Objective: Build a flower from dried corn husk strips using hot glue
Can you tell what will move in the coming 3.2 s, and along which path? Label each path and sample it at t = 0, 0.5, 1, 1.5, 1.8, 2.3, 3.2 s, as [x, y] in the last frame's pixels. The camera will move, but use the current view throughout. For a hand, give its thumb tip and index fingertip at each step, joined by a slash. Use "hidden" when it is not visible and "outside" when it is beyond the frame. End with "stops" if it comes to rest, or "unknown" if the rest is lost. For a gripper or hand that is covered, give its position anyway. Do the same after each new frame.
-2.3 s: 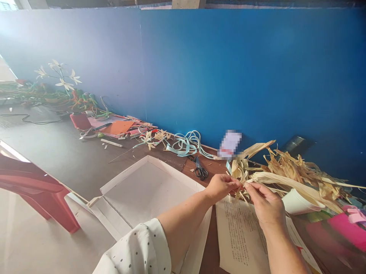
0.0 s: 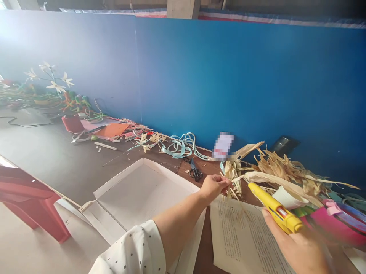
yellow hot glue gun: [277, 209] [247, 194] [245, 195] stops
corn husk flower: [232, 181] [226, 173] stops
left hand: [234, 180]/[231, 186] [226, 172]/[224, 179] stops
right hand: [270, 216]/[266, 213] [239, 198]/[243, 201] [240, 201]/[240, 199] [239, 201]/[241, 202] stops

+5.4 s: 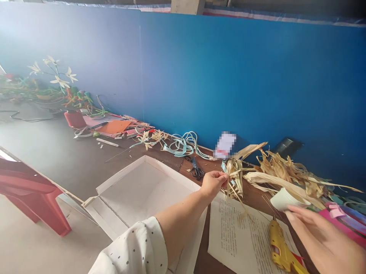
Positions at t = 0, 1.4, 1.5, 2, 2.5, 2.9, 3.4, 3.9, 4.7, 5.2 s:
left hand: [233, 174]/[229, 180] [232, 176]/[229, 180] [231, 177]/[229, 180] [230, 178]/[229, 181] [230, 176]/[229, 179] [230, 178]/[230, 181] [230, 179]/[230, 181] stops
right hand: [285, 219]/[285, 211] [231, 177]/[232, 178] [231, 178]/[232, 178] [231, 179]/[232, 179] stops

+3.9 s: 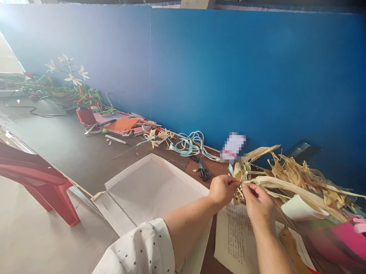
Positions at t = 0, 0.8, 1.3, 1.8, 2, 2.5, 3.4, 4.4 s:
right hand: [242, 184]/[243, 185] [241, 185]/[241, 184] [241, 185]/[241, 183] [244, 183]/[244, 182] [244, 183]/[244, 183] [243, 184]/[243, 184] [245, 182]/[244, 185] [253, 181]/[251, 186]

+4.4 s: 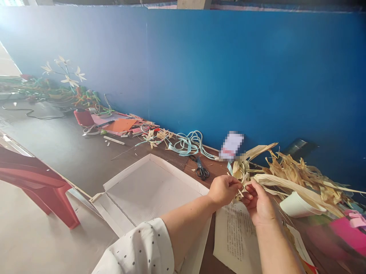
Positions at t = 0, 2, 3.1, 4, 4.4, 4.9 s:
corn husk flower: [244, 184] [245, 187] [244, 187] [237, 183] [237, 182] [237, 178]
left hand: [242, 186]/[242, 187] [247, 196]/[249, 198] [244, 189]/[242, 189] [239, 179]/[237, 181] [240, 178]/[237, 180] [237, 177]/[235, 179]
right hand: [251, 179]/[249, 184] [245, 182]/[247, 182] [257, 177]/[249, 185] [234, 188]/[236, 184] [235, 186]/[235, 182] [243, 181]/[243, 179]

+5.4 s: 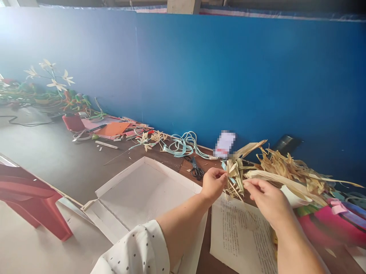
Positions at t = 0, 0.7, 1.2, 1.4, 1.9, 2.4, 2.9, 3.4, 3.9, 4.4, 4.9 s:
corn husk flower: [232, 176] [230, 175] [230, 174] [231, 175] [232, 174] [230, 173] [231, 173] [225, 170] [226, 169] [227, 171] [229, 172]

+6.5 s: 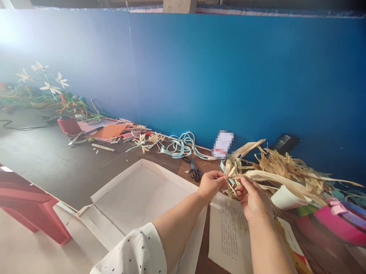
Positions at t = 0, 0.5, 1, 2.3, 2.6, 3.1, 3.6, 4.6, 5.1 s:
corn husk flower: [231, 176] [232, 176] [231, 177] [233, 179] [234, 179] [236, 183] stops
left hand: [231, 176]/[228, 179] [233, 178]/[230, 182] [231, 178]/[229, 181] [234, 182]/[231, 184] [234, 181]/[231, 184] [238, 185]/[233, 188] stops

